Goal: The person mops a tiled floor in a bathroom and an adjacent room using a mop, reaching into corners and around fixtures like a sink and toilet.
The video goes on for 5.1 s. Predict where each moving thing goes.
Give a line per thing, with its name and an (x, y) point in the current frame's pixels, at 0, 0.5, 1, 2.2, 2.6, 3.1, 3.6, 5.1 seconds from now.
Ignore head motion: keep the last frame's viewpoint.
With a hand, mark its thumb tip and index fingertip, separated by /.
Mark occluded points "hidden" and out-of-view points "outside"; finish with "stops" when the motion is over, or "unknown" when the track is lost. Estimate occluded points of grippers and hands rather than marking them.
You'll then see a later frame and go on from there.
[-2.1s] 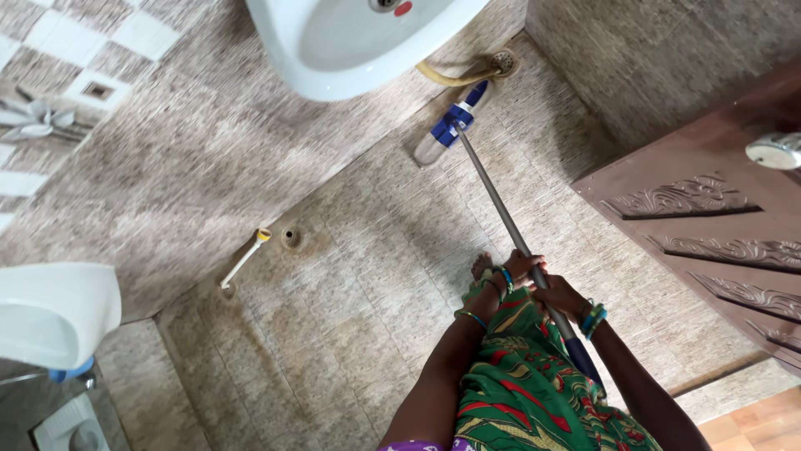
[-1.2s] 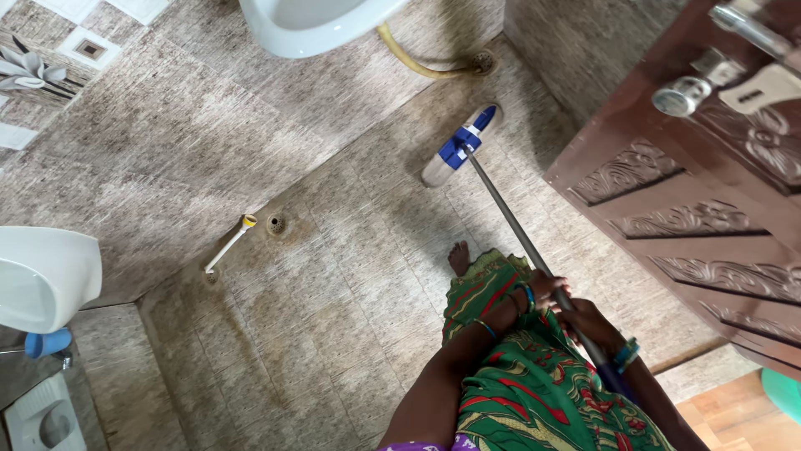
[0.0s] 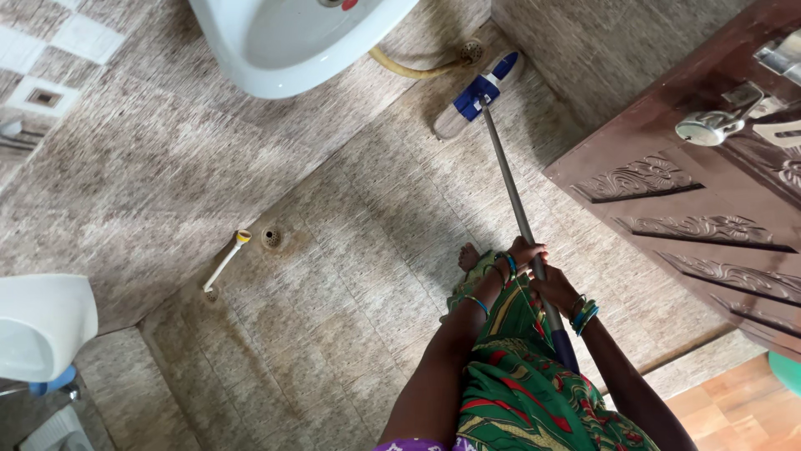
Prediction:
blue flat mop with grey handle: (508, 178) (507, 219) (485, 208) (468, 182) (486, 192) (469, 154) (444, 139) (433, 165)
left hand: (553, 243)/(553, 246) (597, 286)/(599, 289) (563, 271)/(559, 273) (539, 216)/(537, 221) (562, 224)/(562, 230) (541, 191)/(541, 198) (500, 182)/(501, 192) (505, 205)/(500, 213)
right hand: (530, 283)/(531, 279) (575, 335)/(572, 327) (547, 317)/(550, 312) (536, 265)/(536, 259) (560, 270)/(558, 265) (533, 235)/(531, 226) (493, 224)/(494, 220) (497, 250)/(498, 238)

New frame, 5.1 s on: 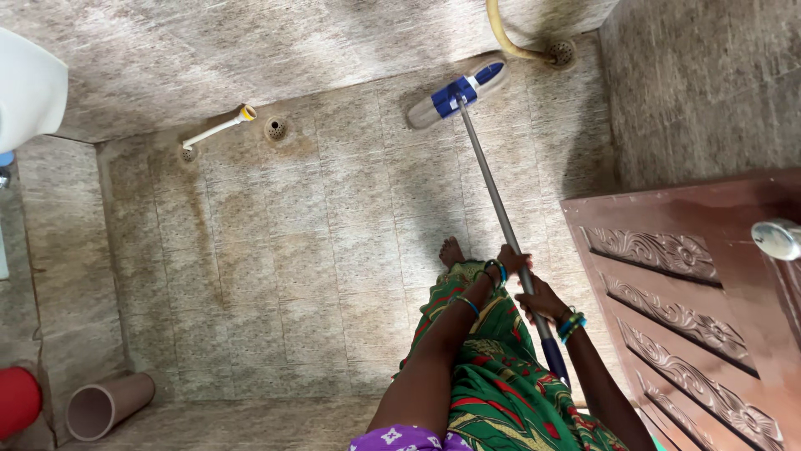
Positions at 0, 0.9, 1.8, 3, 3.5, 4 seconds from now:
blue flat mop with grey handle: (488, 182) (502, 229) (483, 172) (478, 210) (458, 184) (443, 186)
left hand: (538, 254)/(530, 259) (577, 303)/(570, 309) (541, 233)/(535, 242) (572, 271)/(564, 276) (525, 221)/(511, 231) (515, 221)/(511, 233)
right hand: (515, 297)/(518, 284) (561, 352)/(557, 325) (523, 278)/(525, 266) (568, 321)/(559, 305) (519, 267)/(518, 257) (514, 268)/(508, 249)

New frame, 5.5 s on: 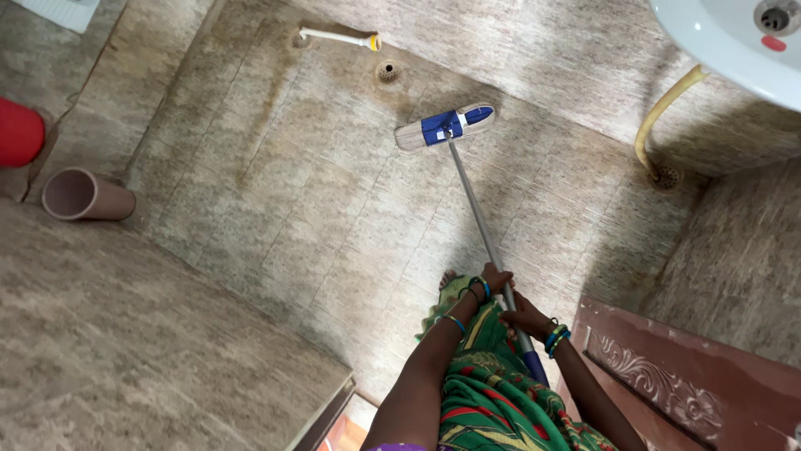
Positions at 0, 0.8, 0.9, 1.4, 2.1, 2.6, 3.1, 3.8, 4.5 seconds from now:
blue flat mop with grey handle: (473, 205) (467, 238) (457, 225) (419, 181) (429, 230) (419, 228) (393, 203) (428, 238) (397, 210)
left hand: (516, 271)/(507, 274) (545, 305)/(543, 309) (536, 290)/(534, 298) (471, 222)/(470, 230) (523, 275)/(522, 279) (512, 272)/(508, 277) (459, 235)/(439, 233) (513, 253)/(512, 263) (470, 238)/(455, 237)
right hand: (499, 313)/(502, 288) (548, 363)/(540, 338) (531, 346)/(525, 322) (469, 265)/(470, 249) (534, 334)/(522, 306) (514, 322)/(505, 303) (457, 274)/(458, 266) (516, 301)/(514, 293) (470, 278)/(472, 273)

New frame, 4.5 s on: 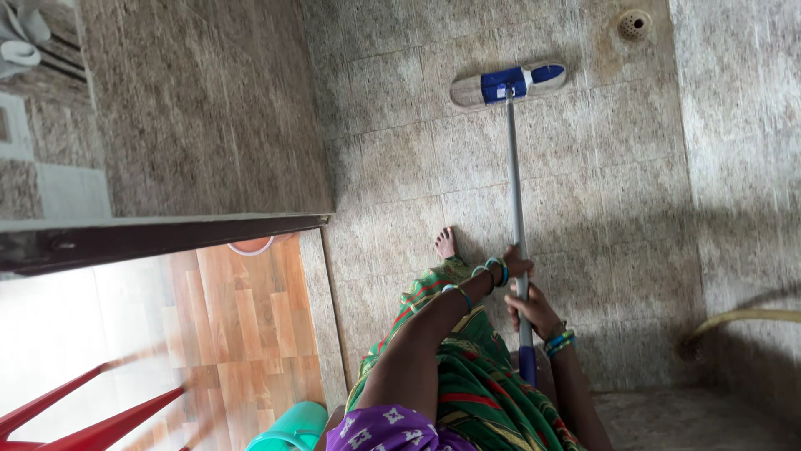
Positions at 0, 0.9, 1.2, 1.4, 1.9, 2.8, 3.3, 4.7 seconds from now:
blue flat mop with grey handle: (514, 173) (480, 237) (466, 233) (459, 215) (455, 162) (421, 221) (396, 217) (383, 265)
left hand: (537, 264)/(518, 242) (536, 323)/(513, 313) (523, 311)/(497, 301) (511, 298)/(489, 289) (492, 240)/(474, 229) (504, 286)/(478, 282) (475, 280)/(454, 277) (452, 325)/(433, 322)
right hand: (507, 296)/(510, 292) (520, 371)/(518, 352) (505, 359)/(503, 344) (490, 342)/(493, 329) (463, 272)/(469, 269) (488, 351)/(487, 336) (460, 337)/(459, 322) (435, 379)/(441, 373)

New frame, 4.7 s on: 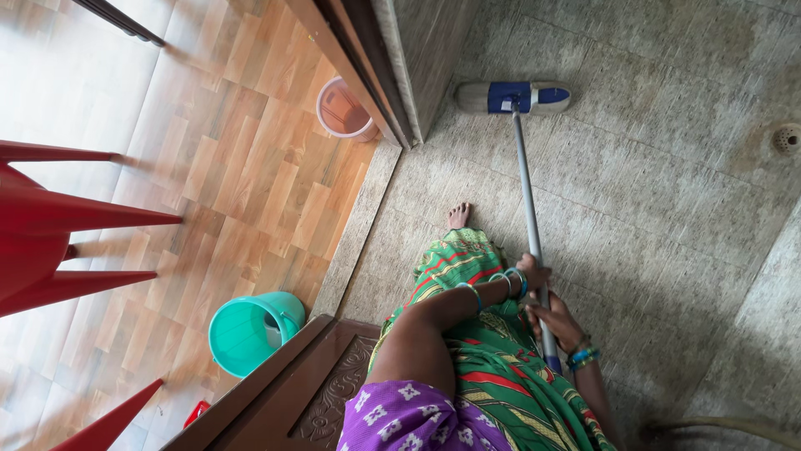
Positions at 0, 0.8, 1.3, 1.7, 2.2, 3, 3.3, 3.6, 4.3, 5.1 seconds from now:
blue flat mop with grey handle: (526, 185) (520, 138) (523, 128) (537, 187) (549, 209) (550, 168) (544, 198) (544, 210) (558, 159) (550, 157)
left hand: (556, 268)/(532, 260) (545, 215)/(533, 216) (543, 209)/(526, 201) (570, 284)/(545, 269) (573, 297)/(555, 287) (558, 245)/(546, 238) (555, 272)/(541, 262) (560, 282)/(547, 279) (565, 231)/(552, 223) (557, 238)/(540, 231)
right hand: (527, 302)/(530, 301) (520, 243)/(524, 242) (520, 232)/(522, 230) (543, 311)/(540, 304) (547, 324)/(543, 318) (532, 267)/(533, 270) (528, 298)/(527, 298) (540, 320)/(536, 320) (540, 256)/(538, 255) (525, 269)/(532, 268)

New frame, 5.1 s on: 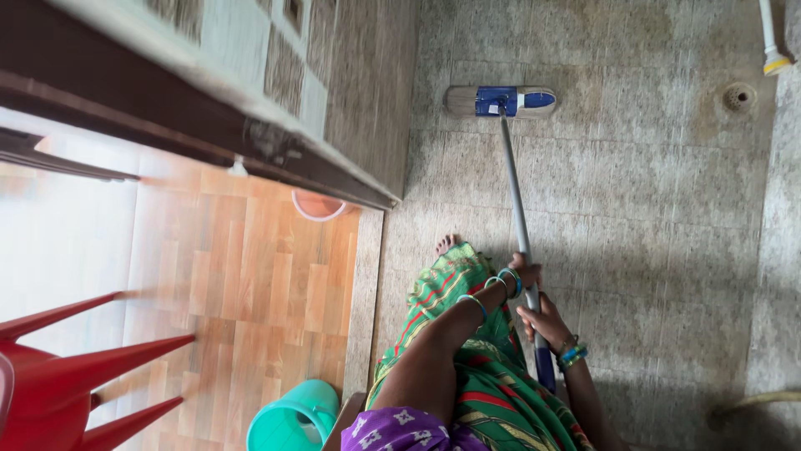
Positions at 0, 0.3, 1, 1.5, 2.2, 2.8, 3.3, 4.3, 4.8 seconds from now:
blue flat mop with grey handle: (514, 188) (496, 213) (491, 171) (483, 162) (478, 235) (494, 200) (496, 164) (499, 209) (496, 146)
left hand: (541, 263)/(524, 258) (535, 305)/(517, 299) (515, 247)/(501, 242) (510, 228)/(497, 224) (519, 322)/(496, 309) (525, 276)/(503, 260) (520, 234)/(503, 223) (529, 291)/(511, 280) (518, 214)/(504, 204)
right hand: (516, 305)/(523, 301) (511, 349)/(517, 327) (489, 288)/(495, 279) (485, 270)/(492, 264) (488, 358)/(491, 343) (501, 310)/(505, 301) (490, 265)/(498, 265) (505, 326)/(507, 317) (490, 244)/(494, 244)

